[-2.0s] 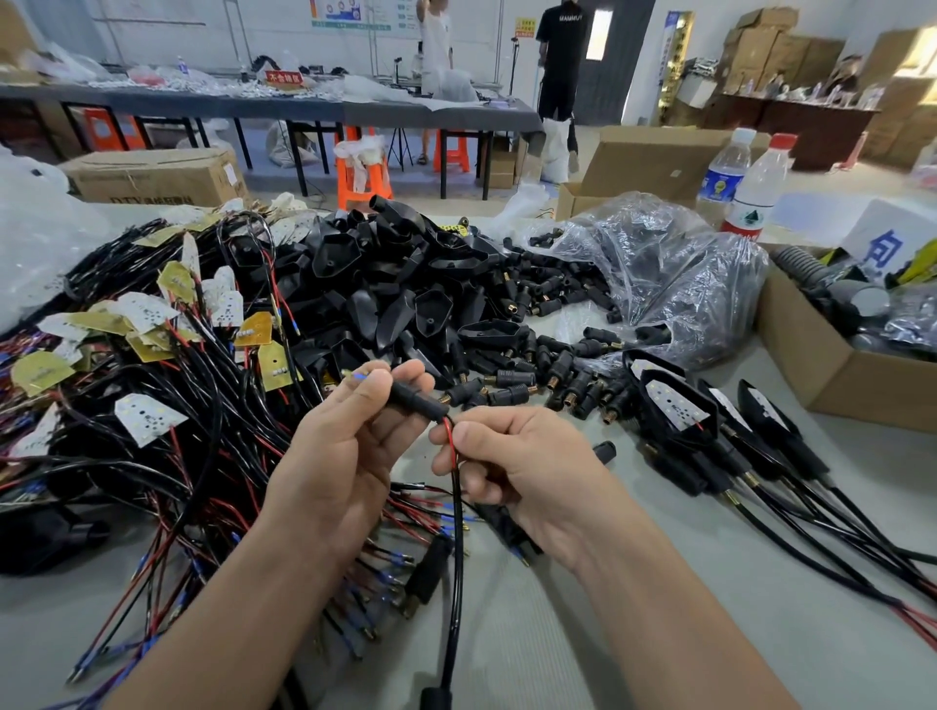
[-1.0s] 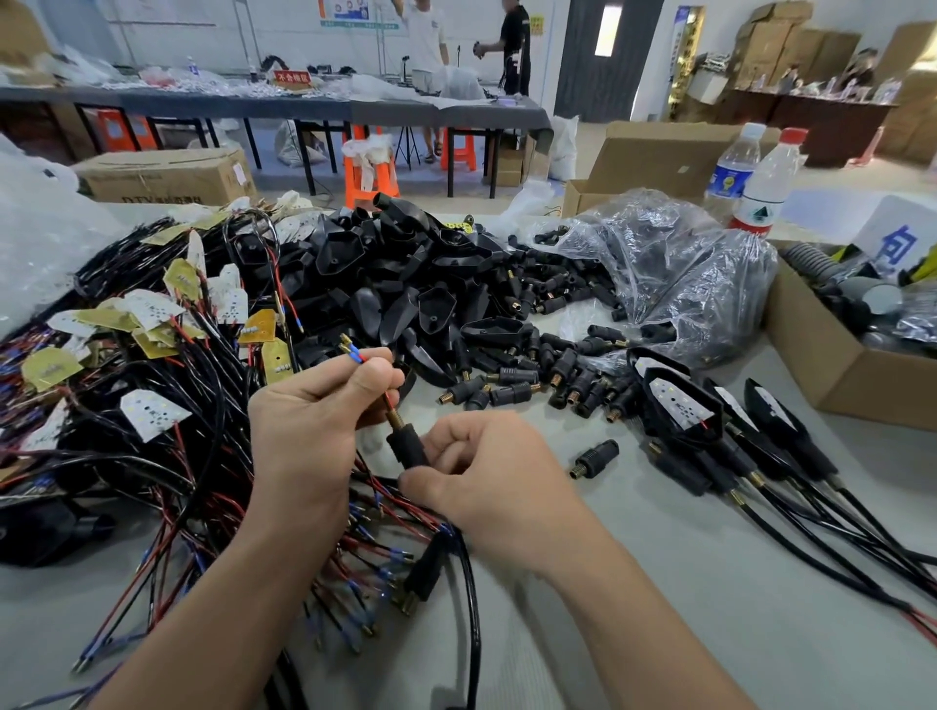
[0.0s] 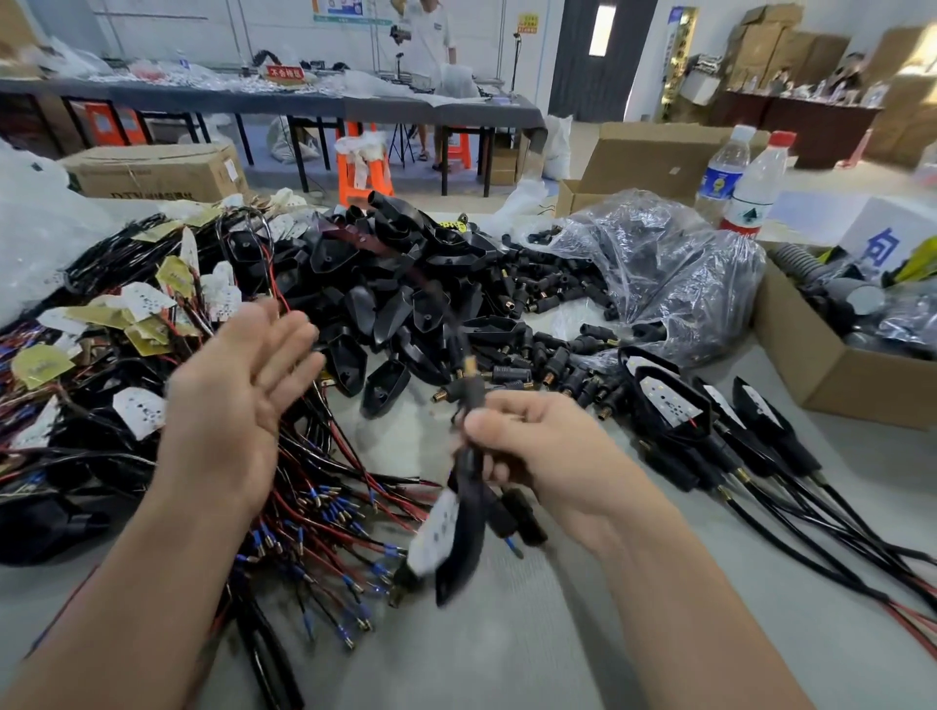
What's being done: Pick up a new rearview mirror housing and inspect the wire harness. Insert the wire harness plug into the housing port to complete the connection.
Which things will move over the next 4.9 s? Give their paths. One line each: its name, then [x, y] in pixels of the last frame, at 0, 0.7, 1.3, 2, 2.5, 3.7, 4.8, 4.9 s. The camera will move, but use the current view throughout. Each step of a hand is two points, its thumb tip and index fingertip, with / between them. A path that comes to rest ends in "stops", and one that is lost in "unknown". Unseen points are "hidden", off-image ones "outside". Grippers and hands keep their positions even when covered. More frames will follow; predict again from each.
black housing with wired white board: [455, 539] [429, 417] [424, 421] [425, 432] [419, 432] [422, 414] [506, 357] [596, 343]
black stem plug with brass thread: [471, 395] [525, 392] [509, 402] [496, 421] [477, 419] [489, 404] [565, 387] [658, 384]
left hand: [258, 315]/[281, 311] [423, 411]/[448, 389] [416, 404]/[442, 389] [420, 416]/[437, 409] [418, 414]/[427, 398] [412, 399]/[428, 382] [417, 390]/[417, 362] [422, 397]/[425, 367]
right hand: [461, 430]/[456, 441] [499, 416]/[492, 379] [504, 432]/[512, 401] [499, 438]/[494, 411] [466, 435]/[462, 411] [466, 428]/[471, 394] [562, 402]/[566, 371] [645, 391]/[652, 364]

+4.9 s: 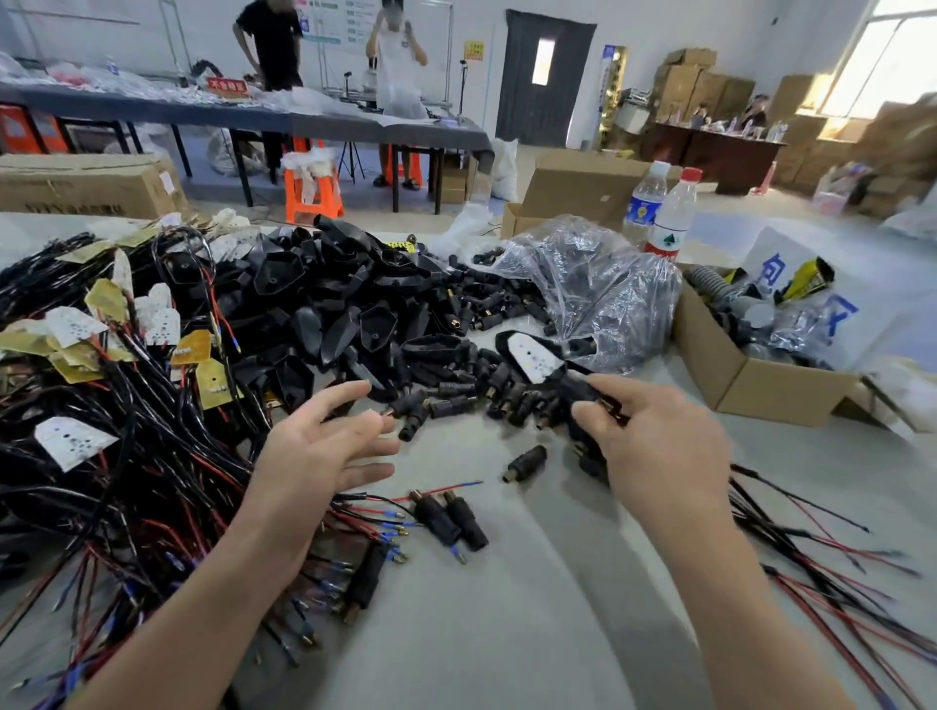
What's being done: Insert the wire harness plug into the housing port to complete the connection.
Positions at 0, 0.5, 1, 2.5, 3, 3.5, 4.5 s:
black housing with wired white board: [530, 357] [620, 380] stops
black stem plug with brass thread: [583, 392] [618, 407] [650, 420] stops
wire harness with white LED board: hidden hidden hidden hidden [387, 378] [482, 372] [410, 400]
left hand: [369, 412]/[372, 384] [399, 457]/[408, 428] [356, 458]/[346, 429] [371, 507]/[409, 498] [301, 447]/[260, 371] [345, 439]/[333, 392] [379, 409]/[402, 396]
right hand: [574, 399]/[580, 375] [612, 429]/[621, 383] [403, 456]/[409, 394] [368, 431]/[339, 435] [425, 422]/[407, 402] [458, 404]/[445, 392] [395, 437]/[381, 451]

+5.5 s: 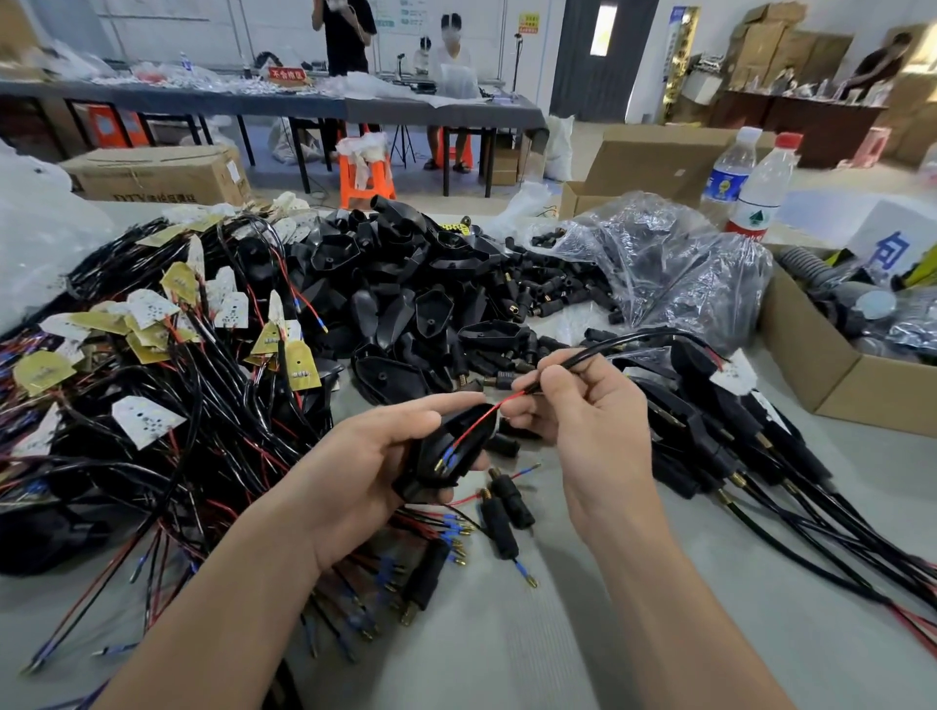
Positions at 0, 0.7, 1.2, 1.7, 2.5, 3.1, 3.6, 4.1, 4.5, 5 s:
wire harness with white LED board: [600, 348] [588, 364] [588, 362] [575, 398] [592, 391] [518, 381] [533, 391] [498, 360] [501, 471] [511, 548]
black plastic housing shell: [447, 447] [449, 415] [461, 414] [472, 413] [511, 418] [496, 409] [506, 414] [569, 376] [557, 424] [509, 479]
left hand: [436, 424]/[487, 399] [439, 402]/[450, 399] [441, 389]/[464, 382] [453, 448]/[489, 393] [457, 431]/[466, 419] [363, 384]/[374, 363] [382, 395]/[386, 377] [358, 397]/[366, 377] [358, 417]/[391, 399] [483, 452]/[489, 458]
right hand: [543, 375]/[536, 372] [518, 399]/[531, 384] [513, 400]/[525, 388] [477, 419]/[477, 400] [519, 397]/[508, 387] [561, 371]/[556, 363] [474, 437]/[493, 387] [578, 367]/[573, 359] [554, 381]/[554, 366] [488, 405]/[472, 428]

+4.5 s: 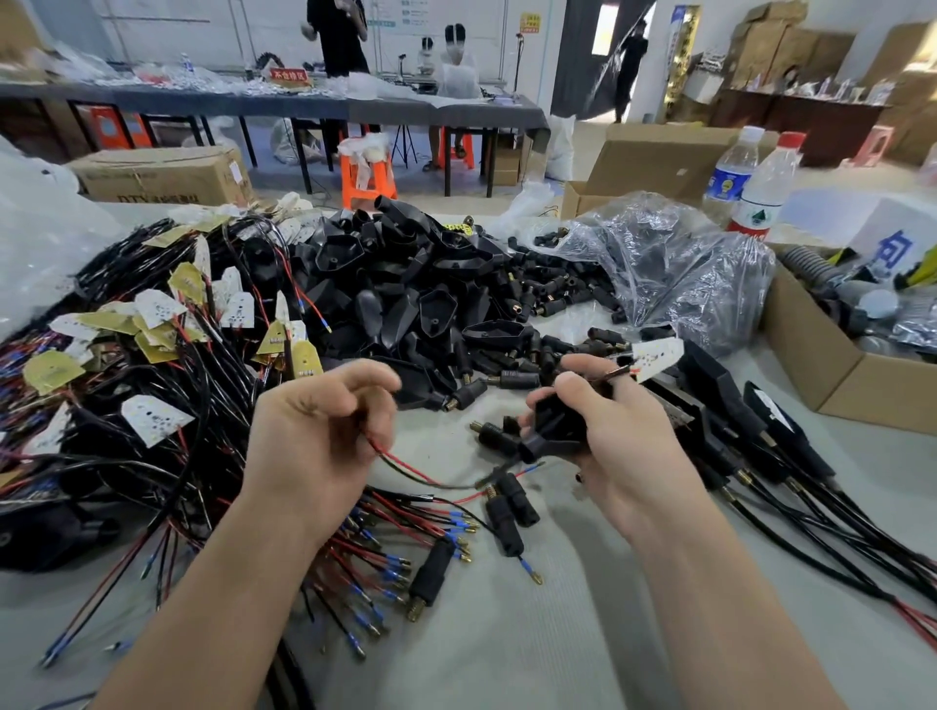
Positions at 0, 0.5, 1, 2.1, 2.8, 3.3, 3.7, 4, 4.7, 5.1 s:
wire harness with white LED board: [505, 468] [515, 544] [481, 530] [482, 526] [477, 459] [492, 525] [484, 447] [485, 434] [466, 522] [473, 518]
black plastic housing shell: [561, 422] [513, 476] [504, 441] [454, 398] [423, 409] [401, 404] [408, 402] [399, 396] [376, 395] [387, 395]
black stem plug with brass thread: [498, 439] hidden hidden hidden hidden hidden hidden hidden [495, 438] [526, 409]
left hand: [365, 414]/[397, 397] [487, 450]/[493, 456] [499, 447]/[534, 419] [480, 428]/[483, 388] [425, 386]/[448, 382] [412, 408]/[422, 374] [418, 390]/[433, 380] [408, 386]/[417, 378] [390, 392]/[390, 380] [395, 403]/[402, 382]
right hand: [557, 379]/[557, 365] [492, 403]/[476, 425] [501, 383]/[491, 345] [461, 422]/[449, 439] [453, 430]/[444, 400] [447, 454]/[443, 414] [471, 449]/[460, 435] [479, 442]/[482, 450] [509, 443]/[482, 422] [542, 422]/[515, 383]

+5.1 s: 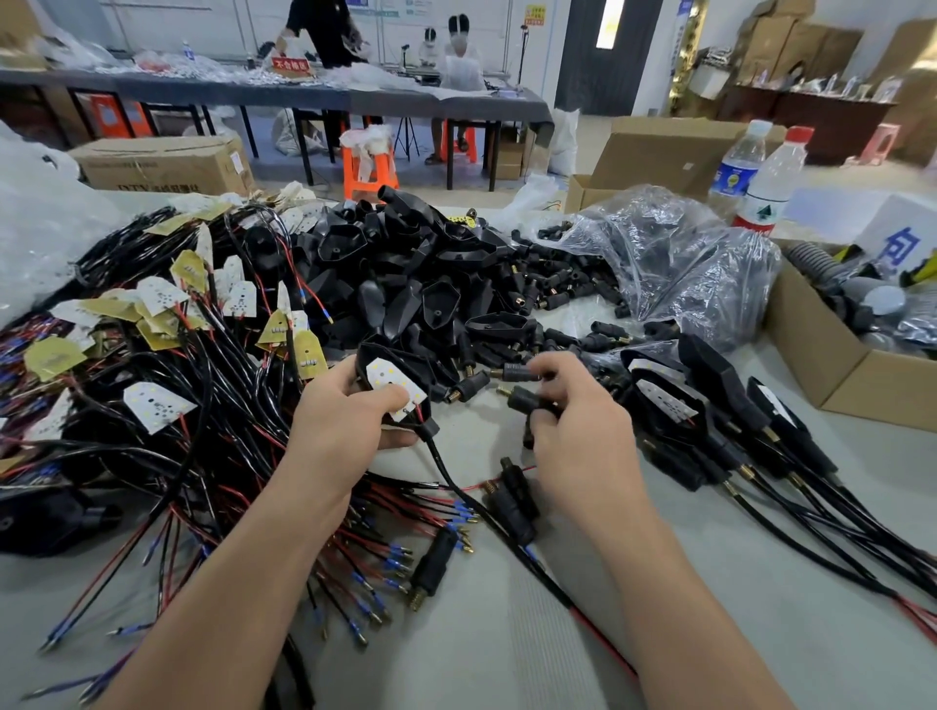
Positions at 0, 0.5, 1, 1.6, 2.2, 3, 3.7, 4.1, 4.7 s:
wire harness with white LED board: [476, 509] [466, 361] [478, 392] [530, 437] [429, 457] [434, 534] [434, 557] [437, 559] [457, 511]
black plastic housing shell: [391, 385] [335, 366] [382, 395] [510, 565] [600, 635] [561, 664] stops
black stem plug with brass thread: [530, 401] [464, 423] [524, 381] [514, 382] [475, 491] [528, 400] [529, 405] [513, 415] [526, 397]
left hand: [399, 393]/[406, 373] [347, 363]/[354, 356] [388, 403]/[392, 371] [501, 461]/[496, 438] [375, 371]/[396, 362] [431, 410]/[449, 398] [456, 417]/[461, 421] [469, 425]/[473, 425] [459, 418]/[464, 412]
right hand: [546, 415]/[519, 375] [435, 437]/[441, 418] [500, 385]/[505, 370] [498, 385]/[493, 380] [459, 511]/[450, 507] [509, 407]/[524, 385] [510, 412]/[512, 399] [496, 425]/[498, 406] [512, 405]/[533, 382]

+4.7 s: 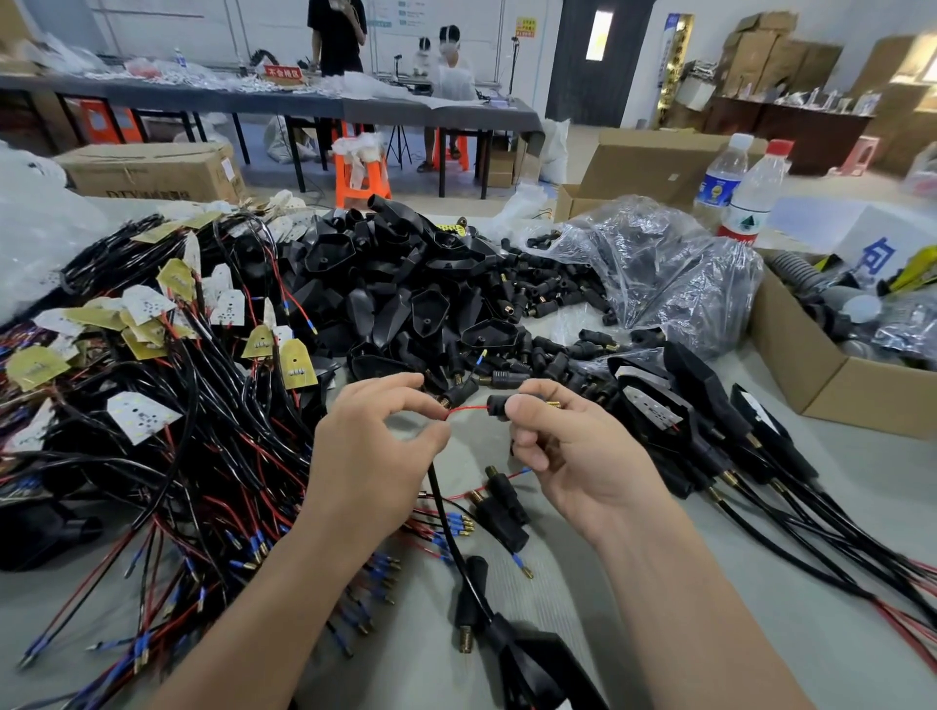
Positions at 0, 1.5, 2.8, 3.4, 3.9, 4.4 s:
wire harness with white LED board: [444, 520] [457, 519] [487, 521] [481, 523] [495, 535] [493, 530]
black plastic housing shell: [542, 673] [533, 690] [565, 697] [560, 692] [569, 706] [568, 708]
black stem plug with brass thread: [512, 405] [491, 401] [499, 409] [484, 407] [492, 412] [498, 408]
left hand: [446, 427]/[450, 421] [480, 415]/[486, 408] [444, 410]/[452, 424] [449, 408]/[455, 410] [455, 413]/[455, 412] [446, 390]/[465, 395]
right hand: [499, 413]/[519, 391] [533, 368]/[503, 371] [520, 391]/[498, 388] [511, 389]/[486, 393] [514, 394]/[493, 395] [518, 389]/[495, 392]

